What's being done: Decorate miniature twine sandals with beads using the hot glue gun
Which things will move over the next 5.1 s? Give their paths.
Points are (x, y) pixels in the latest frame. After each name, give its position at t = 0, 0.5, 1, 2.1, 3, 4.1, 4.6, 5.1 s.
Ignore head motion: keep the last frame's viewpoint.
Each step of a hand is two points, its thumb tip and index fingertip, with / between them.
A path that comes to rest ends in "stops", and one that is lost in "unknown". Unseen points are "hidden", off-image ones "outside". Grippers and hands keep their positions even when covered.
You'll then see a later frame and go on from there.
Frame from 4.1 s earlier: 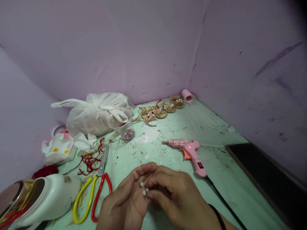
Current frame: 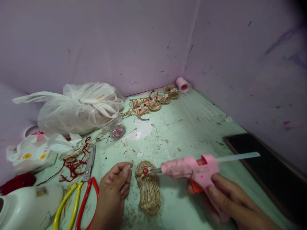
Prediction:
pink hot glue gun: (199, 171) (177, 135) stops
small white bead: (129, 167) (131, 175) (142, 190) hidden hidden (151, 173) stops
left hand: (131, 165)/(131, 166) (132, 175)/(134, 178) (142, 190)/(145, 199) (122, 166)/(123, 168) (128, 165)/(131, 168) (139, 174)/(142, 174) stops
right hand: (204, 183)/(202, 197) (181, 148)/(180, 148) (150, 195)/(143, 193) (170, 165)/(166, 165) (155, 189)/(150, 191) (156, 175)/(152, 177) stops

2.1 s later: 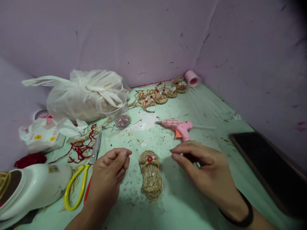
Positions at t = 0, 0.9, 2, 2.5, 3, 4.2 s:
left hand: (128, 152)/(128, 154) (132, 152)/(135, 156) (143, 161)/(146, 161) (144, 161)/(147, 161) (144, 161)/(147, 162) (129, 152)/(133, 153)
right hand: (175, 154)/(171, 154) (157, 175)/(152, 177) (159, 163)/(155, 164) (157, 162)/(155, 165) (158, 161)/(154, 163) (166, 156)/(162, 158)

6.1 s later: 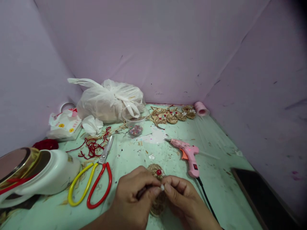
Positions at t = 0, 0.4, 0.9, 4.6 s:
small white bead: (162, 187) (161, 188) (148, 164) (156, 170)
left hand: (157, 187)/(162, 191) (155, 192)/(165, 194) (149, 164)/(146, 167) (150, 173)/(157, 169)
right hand: (164, 182)/(164, 195) (160, 185)/(160, 196) (188, 161)/(194, 167) unknown

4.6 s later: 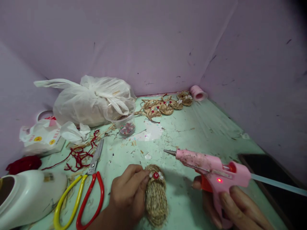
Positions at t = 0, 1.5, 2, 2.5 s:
left hand: (145, 179)/(152, 174) (148, 170)/(143, 178) (132, 169)/(131, 163) (139, 168)/(139, 164)

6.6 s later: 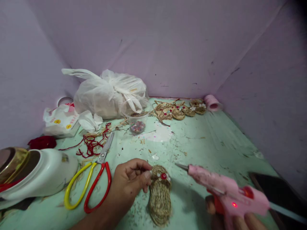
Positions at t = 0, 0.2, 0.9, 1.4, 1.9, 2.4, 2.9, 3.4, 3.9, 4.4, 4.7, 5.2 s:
pink hot glue gun: hidden (222, 173) (209, 165) (210, 165) (211, 166) (211, 166) (210, 158) (205, 155) stops
small white bead: hidden (149, 173) (153, 179) (160, 178) (159, 178) (161, 178) (160, 179) hidden hidden hidden hidden hidden
left hand: (153, 173)/(151, 171) (153, 172)/(150, 172) (152, 178)/(151, 181) (153, 184)/(161, 183) (156, 179)/(159, 183) (157, 182)/(165, 181) (148, 179)/(146, 177) (149, 175)/(146, 180) (155, 176)/(149, 180) (161, 174)/(151, 180) (161, 175)/(152, 181) (149, 165)/(148, 178)

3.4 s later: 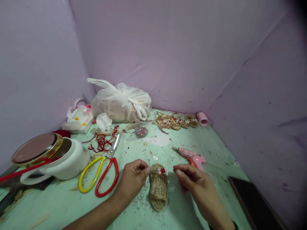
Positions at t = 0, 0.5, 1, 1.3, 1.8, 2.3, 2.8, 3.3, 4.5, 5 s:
miniature twine sandal: (158, 187) (159, 187) (160, 187) (160, 186) (161, 186) (161, 182) (164, 188) (166, 179) (208, 128) (199, 129)
left hand: (152, 168)/(149, 173) (157, 169)/(152, 173) (161, 168)/(153, 173) (162, 169)/(153, 174) (153, 159)/(151, 171) (152, 180)/(154, 186) (151, 168)/(152, 172) (153, 171)/(150, 175) unknown
right hand: (175, 171)/(174, 170) (169, 171)/(169, 173) (169, 169)/(169, 173) (167, 169)/(168, 173) (177, 166)/(173, 168) (165, 186)/(169, 187) (173, 181)/(170, 178) (175, 179)/(170, 170) (210, 151)/(211, 149) (208, 129)/(208, 127)

